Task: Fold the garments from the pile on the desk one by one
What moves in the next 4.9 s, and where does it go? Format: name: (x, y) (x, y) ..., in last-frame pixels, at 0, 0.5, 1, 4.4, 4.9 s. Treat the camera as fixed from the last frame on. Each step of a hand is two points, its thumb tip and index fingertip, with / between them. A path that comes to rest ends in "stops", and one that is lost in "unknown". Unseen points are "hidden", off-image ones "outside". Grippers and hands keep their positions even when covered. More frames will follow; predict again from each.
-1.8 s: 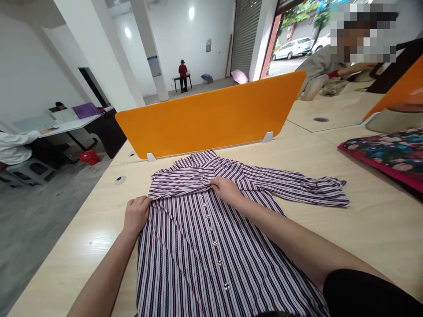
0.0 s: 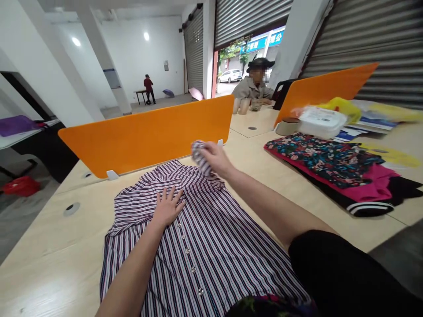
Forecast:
right hand: (201, 151)/(202, 152) (193, 186)/(196, 185) (210, 180)/(209, 181) (213, 185)/(211, 179) (187, 193)/(191, 184)

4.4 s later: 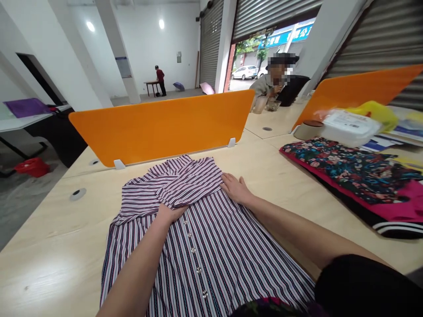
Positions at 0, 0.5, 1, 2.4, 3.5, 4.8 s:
striped button-up shirt: (191, 236) (189, 233) (187, 234) (188, 235) (186, 236) (195, 256)
left hand: (187, 203)/(182, 189) (189, 206)/(183, 187) (169, 189)/(168, 182) (175, 203)/(169, 188) (143, 185)/(139, 176) (132, 297)/(131, 265)
right hand: (221, 185)/(218, 177) (193, 189)/(198, 181) (200, 183)/(200, 183) (199, 186)/(205, 177) (197, 171)/(198, 164) (226, 242)/(217, 217)

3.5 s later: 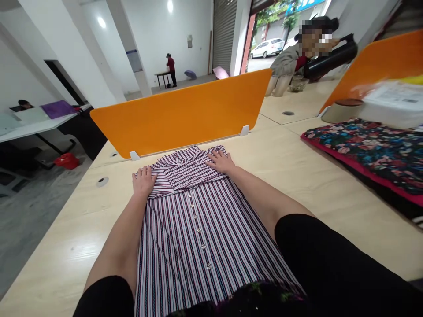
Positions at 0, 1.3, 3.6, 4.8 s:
striped button-up shirt: (197, 220) (204, 236) (212, 267) (190, 207)
left hand: (156, 174)/(152, 166) (151, 264)/(149, 240) outside (131, 261)/(140, 257)
right hand: (207, 160)/(208, 153) (234, 226)/(227, 203) unknown

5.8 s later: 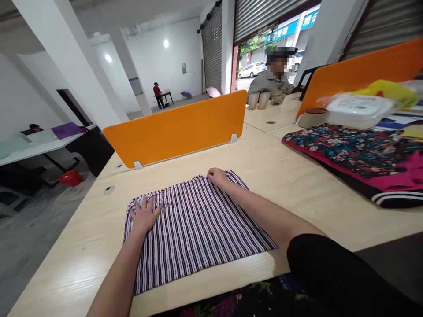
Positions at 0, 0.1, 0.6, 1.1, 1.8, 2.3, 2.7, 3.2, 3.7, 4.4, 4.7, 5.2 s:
striped button-up shirt: (192, 229) (190, 229) (189, 225) (188, 225) (190, 224) (190, 224) (190, 224) (196, 225) (185, 226) (212, 222) (196, 234) (195, 232)
left hand: (159, 205)/(150, 197) (160, 204)/(148, 197) (165, 206)/(163, 195) (149, 208)/(145, 199) unknown
right hand: (209, 175)/(207, 177) (210, 171)/(208, 173) (188, 198)/(186, 187) (194, 193)/(191, 183) (192, 192)/(189, 183) (193, 195)/(189, 188) (194, 192)/(191, 183) (224, 169)/(225, 169) unknown

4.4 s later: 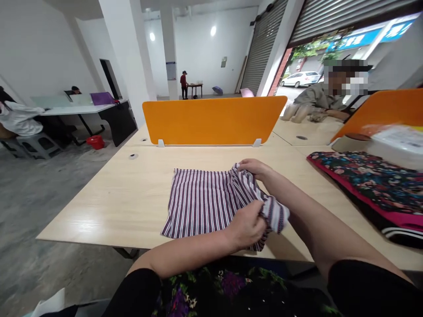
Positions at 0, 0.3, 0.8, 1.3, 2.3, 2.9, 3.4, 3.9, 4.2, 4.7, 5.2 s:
striped button-up shirt: (218, 203) (203, 207) (199, 208) (188, 213) (186, 212) (188, 212) (187, 213) (188, 215) (189, 212) (190, 213) (188, 206)
left hand: (261, 216)/(267, 214) (189, 215)/(192, 215) (195, 237)/(201, 226) (179, 206)/(179, 198) (181, 204)/(174, 190) (189, 172)/(191, 172) (197, 180)/(197, 178) (204, 191)/(202, 178) (203, 190)/(202, 178) (203, 189)/(201, 178) (201, 251)/(202, 222)
right hand: (235, 170)/(237, 168) (190, 161)/(191, 160) (204, 186)/(203, 178) (203, 178)/(201, 179) (204, 173)/(204, 175) (216, 192)/(214, 196) (218, 191)/(219, 195) (223, 193)/(224, 197) (226, 189)/(225, 191) (234, 188)/(233, 187) (214, 203)/(210, 192)

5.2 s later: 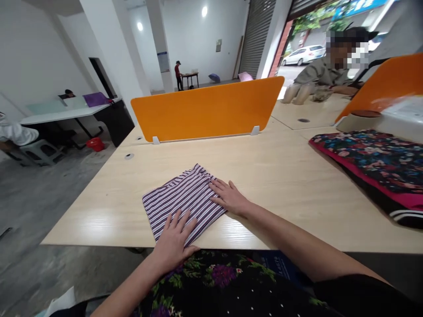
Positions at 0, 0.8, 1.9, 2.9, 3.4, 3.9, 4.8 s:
striped button-up shirt: (185, 203) (186, 209) (134, 279) outside hidden hidden hidden
dark floral garment: (377, 158) (377, 158) (377, 158) (377, 158) (377, 158) (377, 158) (228, 182)
left hand: (198, 247)/(198, 219) (139, 248)/(136, 251) (110, 314)/(117, 278) outside unknown
right hand: (211, 198)/(207, 187) (204, 197)/(211, 191) (143, 259)/(140, 243) outside (194, 218)/(192, 213) (305, 171)/(300, 169) (222, 213)/(225, 212)

